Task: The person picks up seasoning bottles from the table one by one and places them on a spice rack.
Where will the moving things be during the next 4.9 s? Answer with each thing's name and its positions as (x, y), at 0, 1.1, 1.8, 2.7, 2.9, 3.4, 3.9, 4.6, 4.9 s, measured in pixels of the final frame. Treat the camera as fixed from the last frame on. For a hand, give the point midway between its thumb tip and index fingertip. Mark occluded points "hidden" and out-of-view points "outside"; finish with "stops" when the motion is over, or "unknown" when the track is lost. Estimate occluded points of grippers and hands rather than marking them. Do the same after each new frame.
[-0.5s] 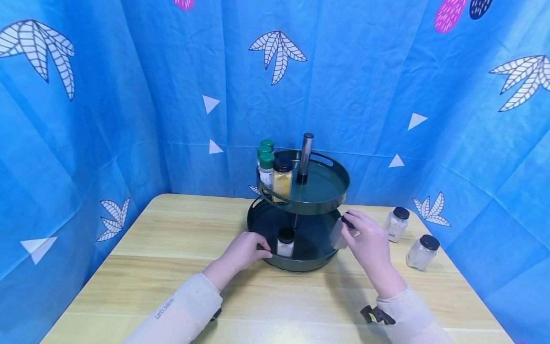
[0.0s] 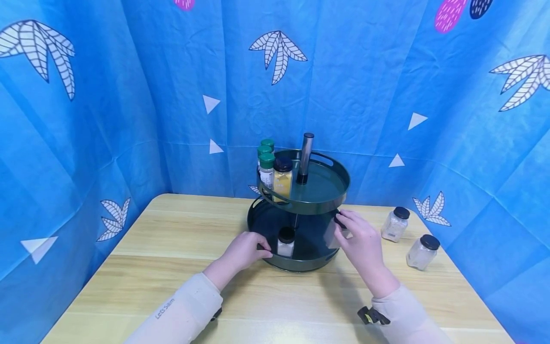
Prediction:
clear spice jar with black lid: (334, 232) (316, 237) (308, 243) (304, 245) stops
right hand: (335, 220) (314, 227) (306, 233) (300, 236) (299, 237) (297, 240) (297, 242) (303, 240) (305, 240)

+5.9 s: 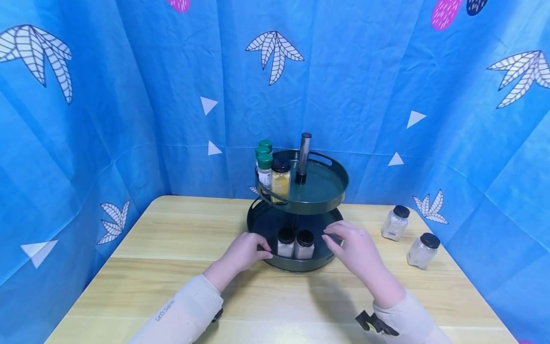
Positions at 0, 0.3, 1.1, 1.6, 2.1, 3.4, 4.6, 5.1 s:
right hand: (321, 236) (326, 235) (346, 229) (360, 226) (374, 224) (414, 226) (422, 235) (423, 237)

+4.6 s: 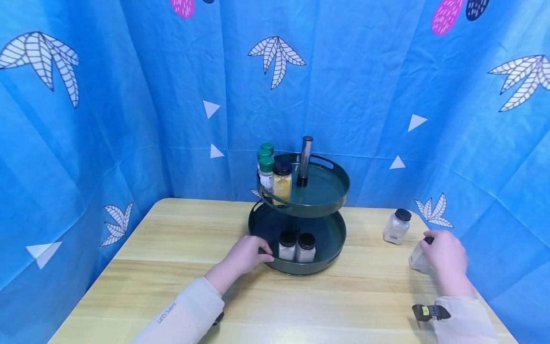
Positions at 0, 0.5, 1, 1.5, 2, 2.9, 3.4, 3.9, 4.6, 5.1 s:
clear spice jar with black lid: (420, 256) (420, 257) (420, 257) (418, 260) (415, 261) (406, 255) (400, 250) (389, 244) (370, 238) (359, 234)
right hand: (424, 239) (425, 240) (425, 242) (422, 244) (419, 245) (411, 240) (406, 235) (394, 229) (376, 224) (365, 221)

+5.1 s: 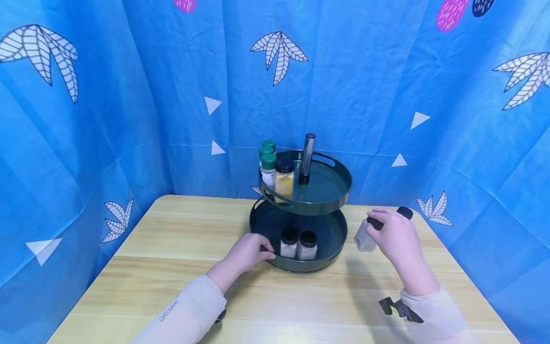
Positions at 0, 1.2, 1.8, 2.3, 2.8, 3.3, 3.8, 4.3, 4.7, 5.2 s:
clear spice jar with black lid: (367, 234) (341, 236) (330, 238) (325, 240) stops
right hand: (367, 219) (338, 221) (326, 224) (320, 226) (318, 230) (317, 233) (316, 236) (317, 238) (317, 238) (321, 236)

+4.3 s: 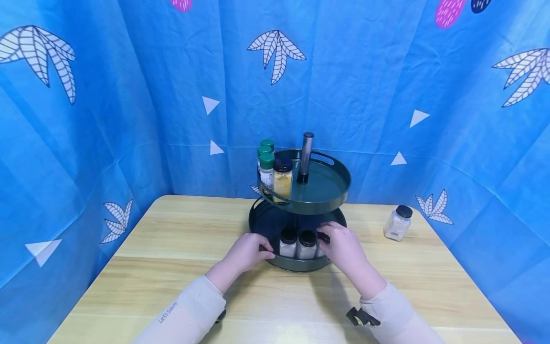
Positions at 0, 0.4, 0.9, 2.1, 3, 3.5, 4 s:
right hand: (316, 237) (316, 237) (320, 235) (351, 218) (368, 212) (378, 211) (385, 209)

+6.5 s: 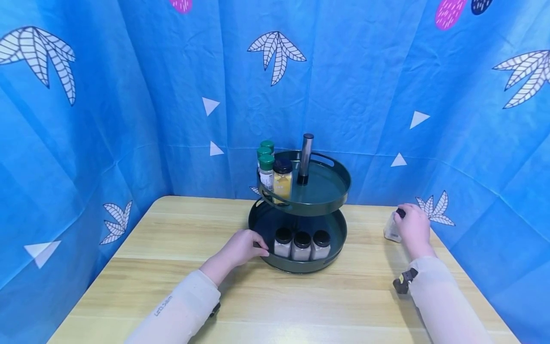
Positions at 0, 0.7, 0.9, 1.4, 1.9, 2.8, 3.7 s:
clear spice jar with black lid: (394, 226) (395, 228) (394, 230) (393, 232) (391, 231) (385, 227) (379, 224)
right hand: (396, 210) (396, 212) (396, 213) (396, 215) (396, 215) (391, 211) (383, 208)

